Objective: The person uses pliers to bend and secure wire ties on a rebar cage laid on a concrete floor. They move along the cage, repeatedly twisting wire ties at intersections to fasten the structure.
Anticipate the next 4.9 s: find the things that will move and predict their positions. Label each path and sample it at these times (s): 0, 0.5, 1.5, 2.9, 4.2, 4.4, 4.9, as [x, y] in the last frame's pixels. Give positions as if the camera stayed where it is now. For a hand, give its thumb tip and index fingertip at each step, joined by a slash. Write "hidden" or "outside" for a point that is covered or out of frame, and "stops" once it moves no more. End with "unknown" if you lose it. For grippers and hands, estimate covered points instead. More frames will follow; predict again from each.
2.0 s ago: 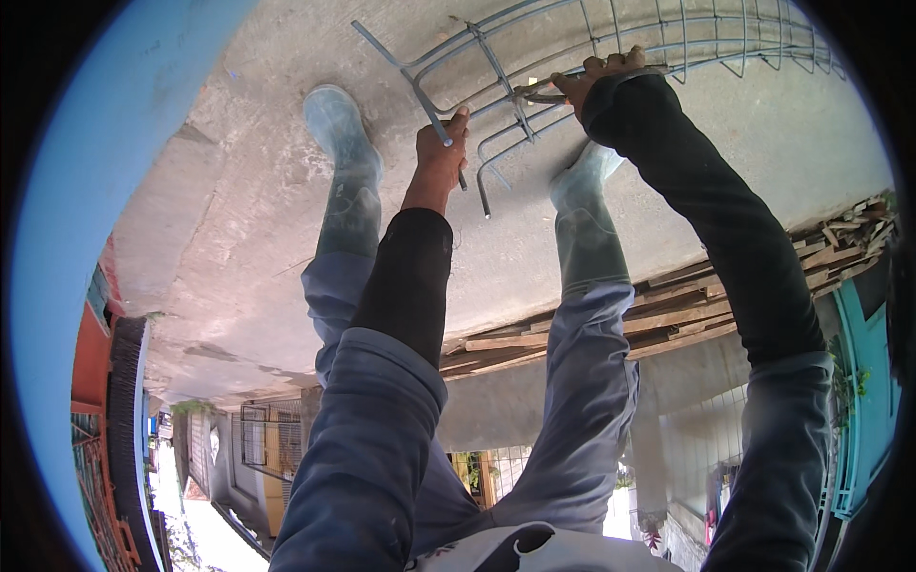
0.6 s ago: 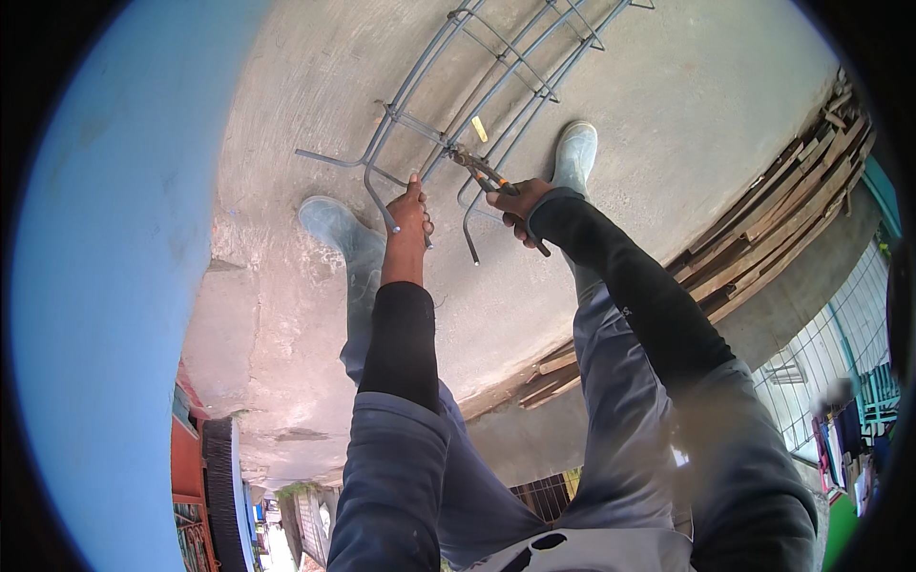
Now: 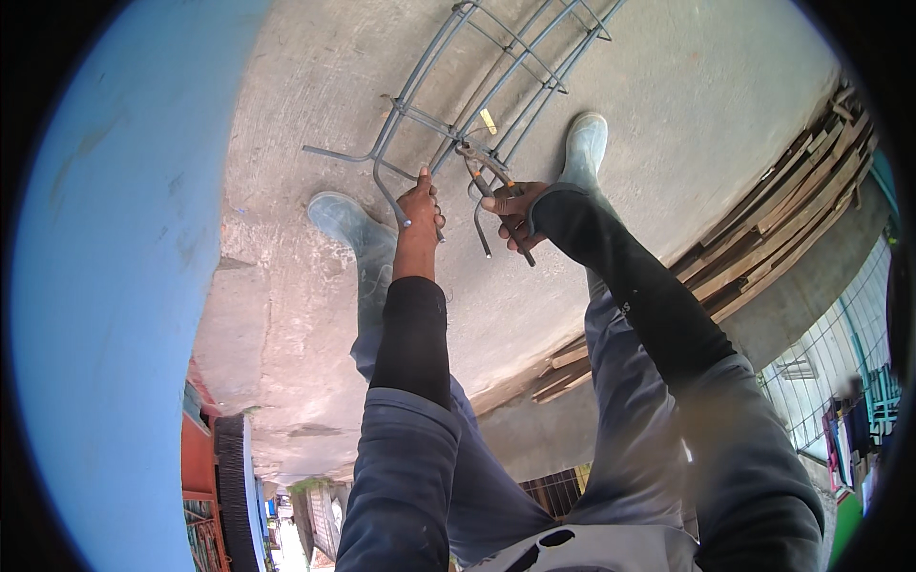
metal tying pliers: [494, 183] [509, 156] [483, 188] [500, 172] [480, 160] [495, 187] [501, 203]
left hand: [426, 168]/[432, 191] [426, 170]/[438, 194] [425, 169]/[436, 191] [410, 176]/[438, 191] [495, 150]/[503, 171] [491, 149]/[507, 163] [488, 173]/[486, 188]
right hand: [488, 204]/[498, 209] [538, 176]/[538, 152] [488, 187]/[472, 205] [502, 187]/[522, 208] [507, 217]/[518, 221] [510, 187]/[499, 220] [514, 217]/[493, 240]

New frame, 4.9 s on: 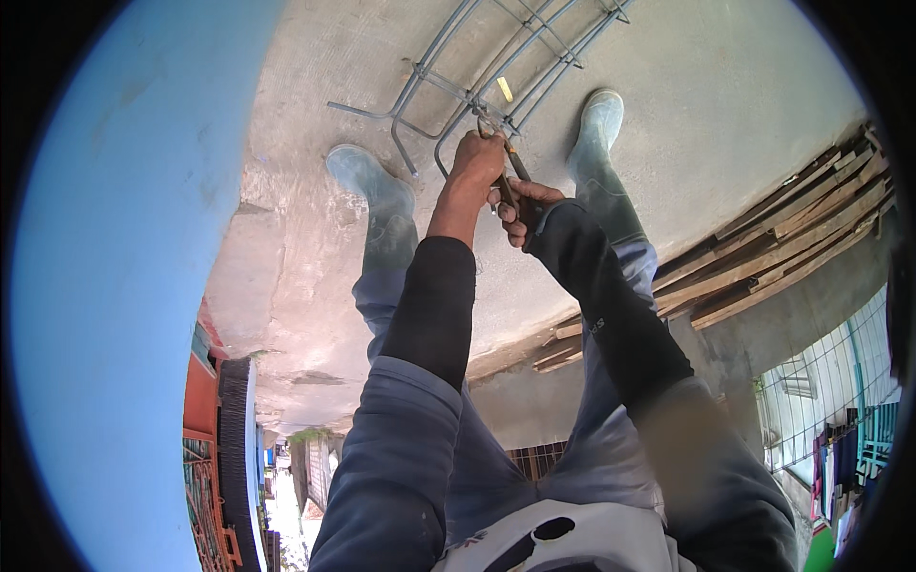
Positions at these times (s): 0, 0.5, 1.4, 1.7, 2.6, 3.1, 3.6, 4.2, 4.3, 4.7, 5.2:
metal tying pliers: [505, 164] [570, 220] [756, 396] [776, 396] [649, 530] [739, 480] [790, 495] [811, 309] [812, 308] [804, 301] [856, 251]
short piece of tie wire: hidden hidden hidden [633, 407] [668, 462] [684, 489] [553, 427] hidden hidden hidden hidden
left hand: [498, 137]/[497, 151] [569, 210]/[572, 215] [747, 387]/[746, 364] [607, 420]/[619, 401] [618, 491]/[631, 479] [687, 496]/[699, 479] [551, 429]/[562, 420] [545, 423]/[553, 415] [545, 422]/[553, 414] [547, 420]/[555, 412] [596, 421]/[601, 408]
right hand: [518, 179]/[495, 198] [568, 276]/[558, 247] [754, 440]/[734, 402] [756, 444]/[759, 392] [687, 534]/[676, 521] [753, 491]/[741, 461] [788, 512]/[789, 465] [808, 342]/[814, 303] [810, 338]/[815, 303] [807, 336]/[810, 298] [858, 289]/[857, 250]

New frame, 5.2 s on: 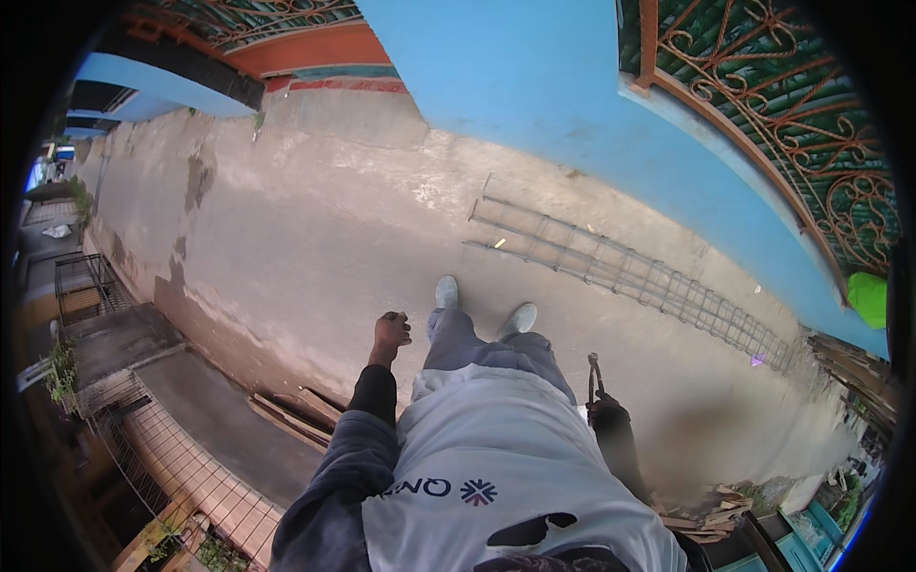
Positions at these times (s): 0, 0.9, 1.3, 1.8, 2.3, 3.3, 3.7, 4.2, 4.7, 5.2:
metal tying pliers: [595, 379] [596, 376] [590, 378] [594, 382] [642, 377] [646, 380] [643, 384] [645, 377] [648, 375] [644, 383]
left hand: [404, 313]/[407, 318] [424, 301]/[426, 306] [416, 297]/[419, 301] [433, 295]/[434, 297] [467, 336]/[467, 336] [484, 351]/[484, 350] [487, 348]/[486, 347] [487, 351]/[486, 351] stops
right hand: [592, 400]/[597, 392] [585, 404]/[593, 392] [578, 404]/[589, 392] [587, 409]/[595, 394] [643, 399]/[643, 389] [648, 393]/[645, 383] [647, 397]/[644, 388] [651, 398]/[647, 390] [653, 401]/[648, 393] [649, 407]/[644, 400]

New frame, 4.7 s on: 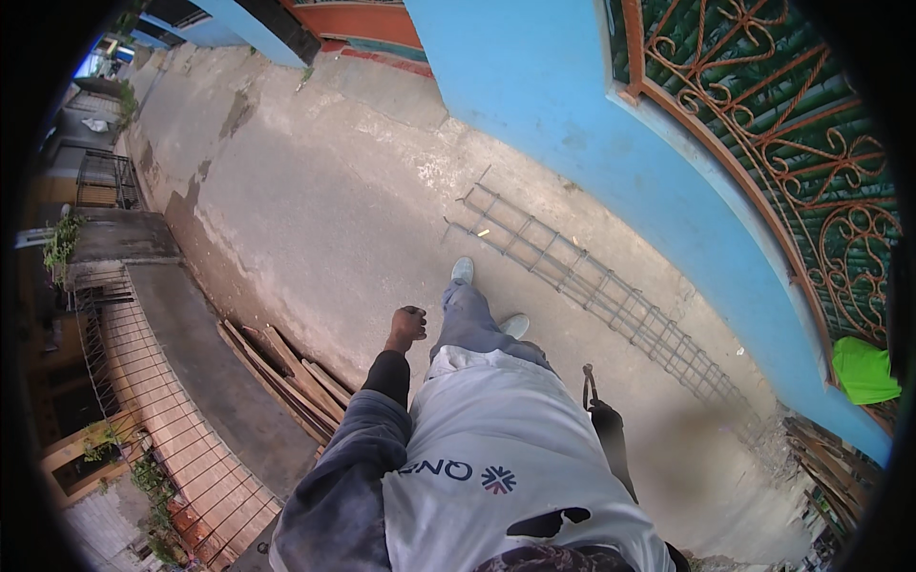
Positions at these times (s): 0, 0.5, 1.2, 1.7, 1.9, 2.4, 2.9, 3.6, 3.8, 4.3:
metal tying pliers: [590, 386] [583, 393] [576, 393] [581, 391] [581, 392] [582, 391] [584, 382] [551, 370] [560, 374] [597, 409]
left hand: [423, 311]/[425, 312] [420, 313]/[422, 313] [420, 313]/[421, 314] [420, 313]/[422, 314] [421, 310]/[422, 311] [421, 306]/[422, 307] [417, 311]/[416, 310] [423, 282]/[421, 284] [454, 264]/[453, 267] [508, 304]/[510, 297]
right hand: [589, 415]/[586, 405] [584, 420]/[580, 412] [578, 423]/[575, 416] [579, 422]/[577, 414] [580, 420]/[578, 415] [581, 418]/[582, 408] [575, 405]/[577, 395] [538, 394]/[541, 386] [548, 388]/[551, 392] [585, 423]/[586, 425]

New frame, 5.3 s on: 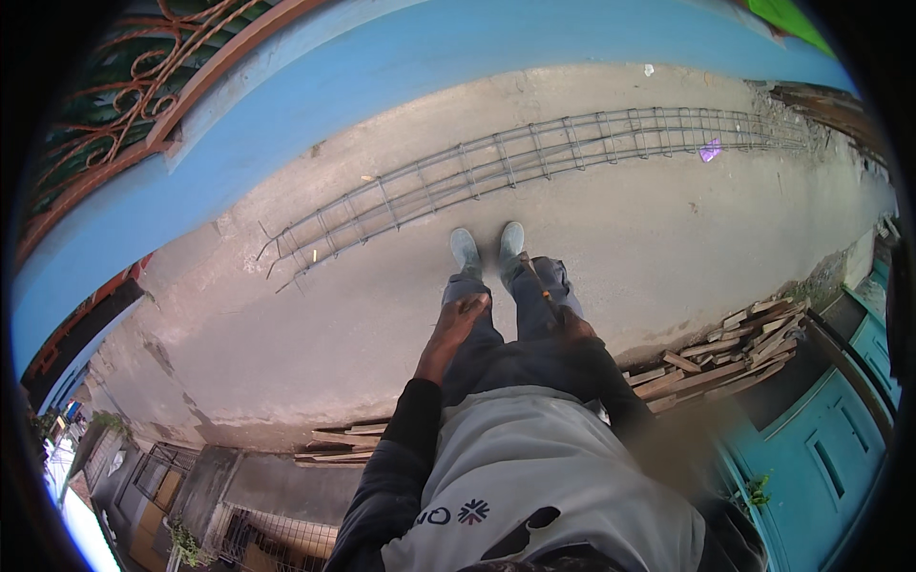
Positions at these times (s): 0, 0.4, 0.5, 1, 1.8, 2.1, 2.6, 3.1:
metal tying pliers: [544, 290] [528, 305] [524, 280] [589, 241] [567, 214] [559, 206] [564, 196] [562, 198]
left hand: [485, 297]/[485, 299] [520, 270]/[525, 282] [528, 265]/[533, 277] [595, 240]/[597, 249] [570, 207]/[571, 214] [565, 199]/[564, 203] [572, 190]/[570, 195] [569, 191]/[566, 196]
right hand: [547, 327]/[558, 307] [535, 329]/[535, 309] [563, 310]/[561, 297] [655, 260]/[653, 255] [625, 236]/[625, 238] [603, 195]/[603, 198] [595, 154]/[590, 137] [594, 161]/[590, 153]

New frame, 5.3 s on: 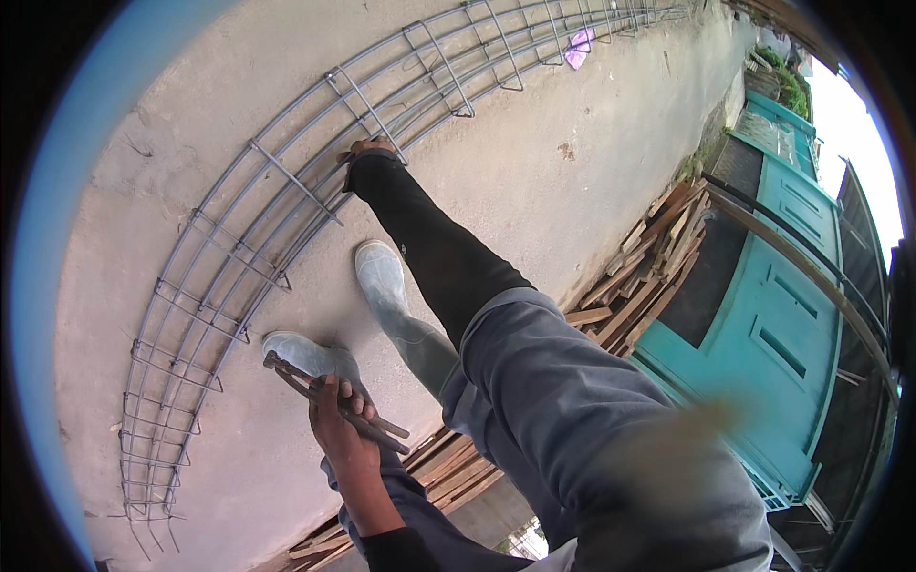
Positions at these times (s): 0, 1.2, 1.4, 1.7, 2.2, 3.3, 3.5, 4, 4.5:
metal tying pliers: [329, 399] [453, 483] [547, 423] [722, 273] [744, 169] [709, 77] [713, 76] stops
long loose rebar rod: [369, 152] [452, 58] [452, 58] [452, 58] [452, 58] [436, 66] stops
left hand: [329, 377]/[327, 377] [471, 449]/[461, 455] [555, 392]/[549, 396] [722, 260]/[719, 262] [742, 162]/[739, 160] [645, 20]/[640, 14] [635, 19]/[630, 14] [639, 23]/[633, 18] [638, 15]/[633, 14]
right hand: [351, 151]/[347, 152] [597, 395]/[590, 386] [629, 328]/[622, 320] [696, 233]/[688, 234] [731, 122]/[722, 127] [711, 71]/[701, 76] [714, 69]/[705, 74] [715, 66]/[708, 70] [717, 64]/[710, 68]

